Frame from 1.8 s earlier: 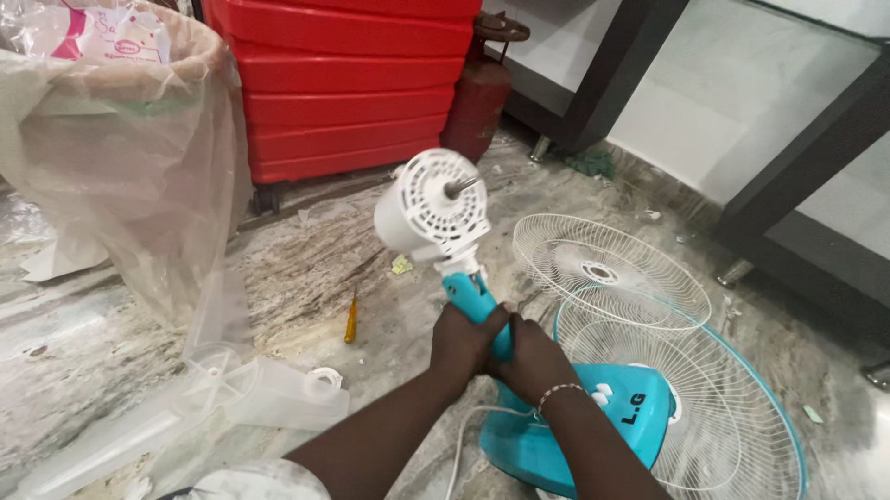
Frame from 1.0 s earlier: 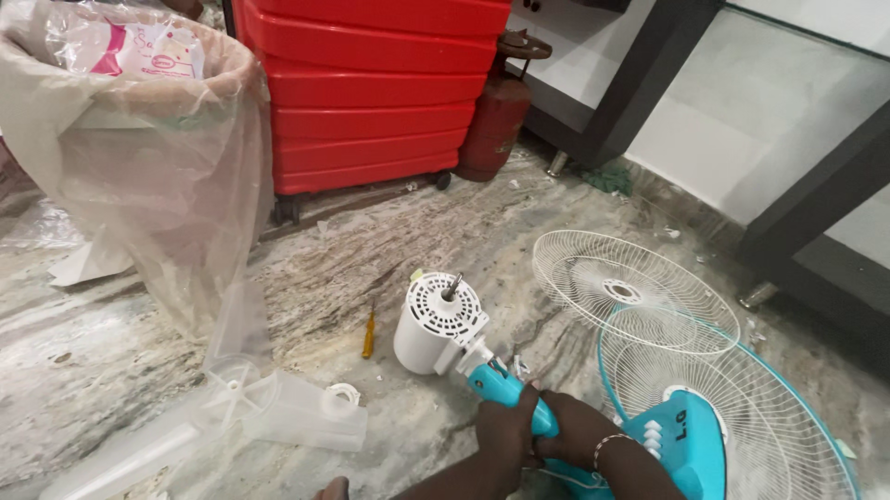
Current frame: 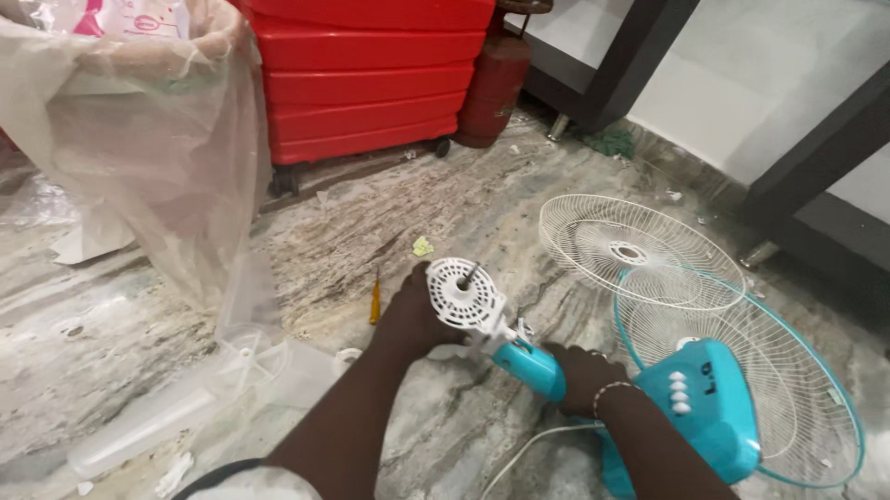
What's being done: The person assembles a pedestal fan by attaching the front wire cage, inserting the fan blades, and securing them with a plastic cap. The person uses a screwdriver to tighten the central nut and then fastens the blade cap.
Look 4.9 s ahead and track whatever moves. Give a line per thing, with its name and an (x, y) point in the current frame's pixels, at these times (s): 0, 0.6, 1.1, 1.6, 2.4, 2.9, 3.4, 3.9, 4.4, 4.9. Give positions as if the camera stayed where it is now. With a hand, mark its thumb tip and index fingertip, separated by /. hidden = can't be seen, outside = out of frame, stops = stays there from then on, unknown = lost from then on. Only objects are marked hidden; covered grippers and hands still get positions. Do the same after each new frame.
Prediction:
teal fan body with white motor: (553, 381) (560, 382) (560, 383) (562, 402) (580, 397) stops
left hand: (468, 341)/(438, 267) (435, 299)/(432, 311) (431, 305)/(429, 310) (426, 309)/(430, 308) (427, 311)/(430, 315) (430, 304)/(421, 317) (427, 312)/(435, 306) (423, 307)/(425, 311) (421, 291)/(415, 315) (420, 310)/(426, 308)
right hand: (563, 411)/(548, 347) (502, 376)/(514, 327) (502, 374)/(512, 325) (477, 328)/(530, 272) (444, 308)/(473, 282) stops

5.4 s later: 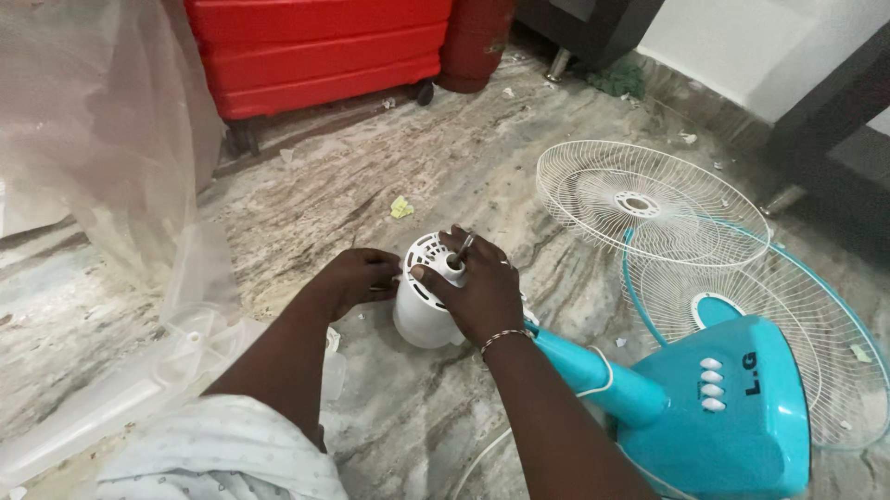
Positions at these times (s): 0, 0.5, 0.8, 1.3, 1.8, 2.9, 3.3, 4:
left hand: (398, 261)/(402, 266) (396, 270)/(398, 273) (396, 279)/(403, 275) (396, 270)/(396, 277) (393, 281)/(400, 274) (391, 286)/(399, 274) (396, 269)/(392, 281) (393, 276)/(398, 272)

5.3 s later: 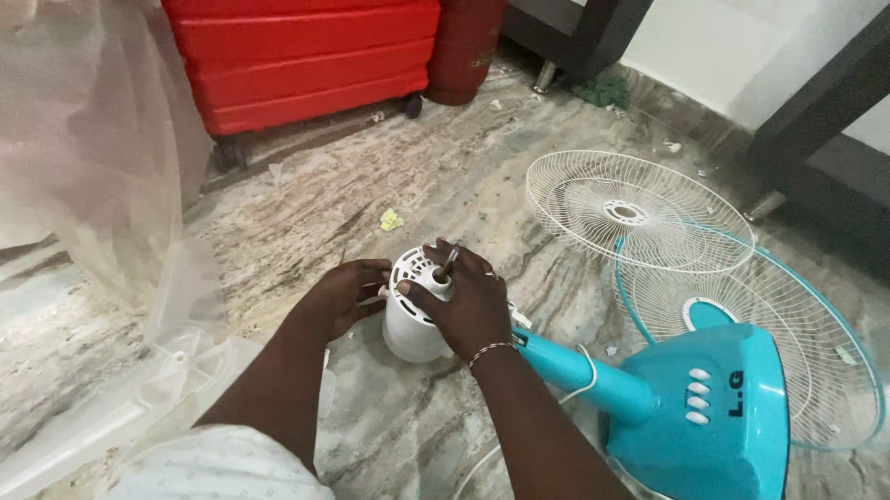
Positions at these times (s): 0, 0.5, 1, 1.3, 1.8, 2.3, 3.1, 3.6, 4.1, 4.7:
teal fan body with white motor: (563, 367) (564, 369) (565, 368) (565, 369) (569, 372) (566, 370) (565, 369) (562, 370) (563, 374) (544, 364)
left hand: (382, 277)/(389, 272) (382, 292)/(386, 288) (386, 296)/(397, 281) (384, 276)/(380, 297) (383, 294)/(385, 292) (384, 267)/(383, 294) (382, 298)/(385, 288) (393, 287)/(381, 301) (394, 282)/(397, 269) (448, 230)/(444, 259)
right hand: (400, 290)/(427, 253) (400, 291)/(428, 256) (400, 289)/(428, 254) (400, 291)/(426, 254) (399, 289)/(430, 255) (400, 293)/(429, 255) (406, 296)/(428, 255) (406, 301)/(427, 258) (406, 301)/(428, 257) (541, 273)/(558, 237)

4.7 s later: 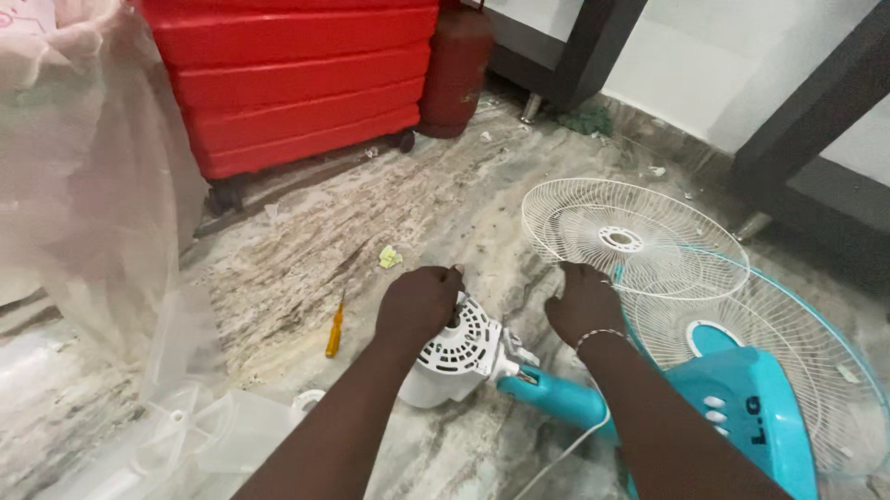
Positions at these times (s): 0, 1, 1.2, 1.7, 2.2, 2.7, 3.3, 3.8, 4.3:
white wire fan cage: (624, 239) (583, 231) (562, 196) (483, 215) (456, 293) (449, 324) (467, 313) (448, 310) (444, 313)
left hand: (462, 267)/(458, 295) (453, 255)/(454, 277) (422, 242)/(431, 256) (206, 232)/(338, 221) (259, 319)/(283, 303) (254, 339)/(276, 318) (272, 269)/(284, 279) (275, 337)/(282, 341) (292, 317)/(243, 338)
right hand: (553, 301)/(567, 263) (566, 305)/(562, 296) (557, 295)/(558, 284) (561, 441)/(537, 409) (568, 496)/(538, 478) outside/(539, 488) (612, 462)/(567, 453) (614, 384)/(617, 331) (610, 342)/(599, 324)

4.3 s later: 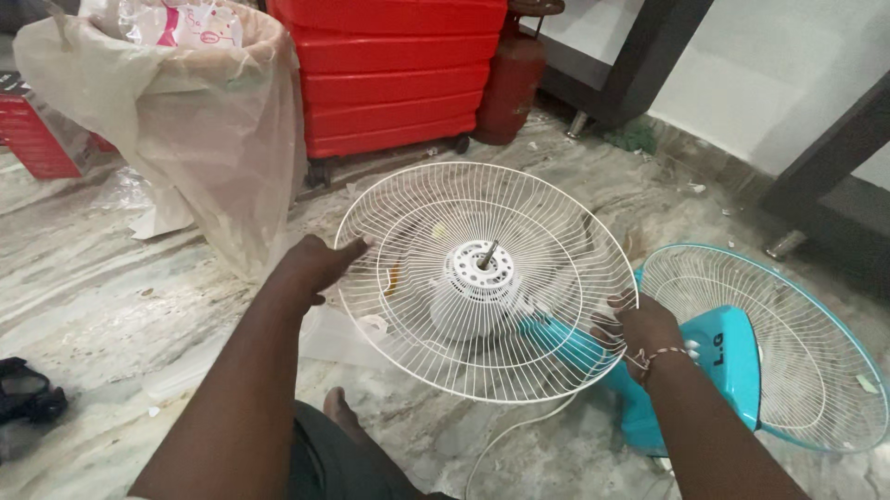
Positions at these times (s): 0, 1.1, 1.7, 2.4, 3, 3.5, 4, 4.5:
left hand: (370, 245)/(331, 263) (344, 248)/(345, 263) (344, 235)/(334, 258) (355, 206)/(346, 231) (346, 204)/(348, 214) (381, 211)/(375, 191) (412, 234)/(407, 209) (476, 302)/(473, 263)
right hand: (617, 307)/(611, 294) (613, 300)/(606, 288) (612, 291)/(611, 277) (614, 307)/(613, 288) (624, 314)/(629, 313) (622, 332)/(632, 336) (618, 336)/(629, 345) (577, 308)/(601, 276)

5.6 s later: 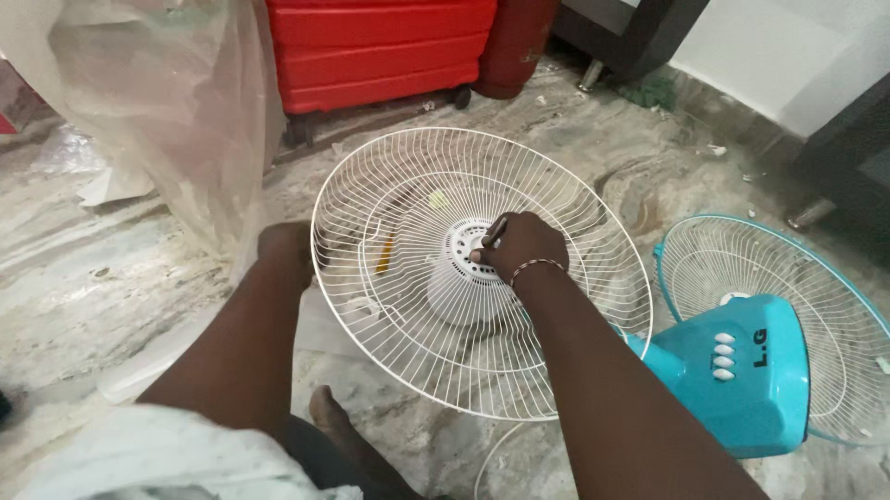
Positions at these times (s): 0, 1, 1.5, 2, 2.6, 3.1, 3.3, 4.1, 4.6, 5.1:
white plastic lock nut: (360, 310) (363, 183) (366, 71) (497, 210) (498, 215) (486, 227) (485, 230) (488, 237) stops
left hand: (293, 210)/(301, 215) (296, 219)/(289, 232) (357, 99)/(322, 73) (490, 236)/(504, 202) (500, 233)/(514, 208) (481, 243)/(485, 210) (474, 247)/(486, 217) (463, 238)/(478, 215) (470, 262)/(473, 205) (471, 251)/(475, 221)
right hand: (469, 261)/(494, 247) (467, 262)/(493, 244) (472, 257)/(495, 245) (470, 260)/(504, 216) (471, 260)/(503, 227) (475, 261)/(503, 210) (480, 257)/(491, 233) (476, 277)/(504, 238) (475, 269)/(507, 211) (478, 276)/(515, 239)

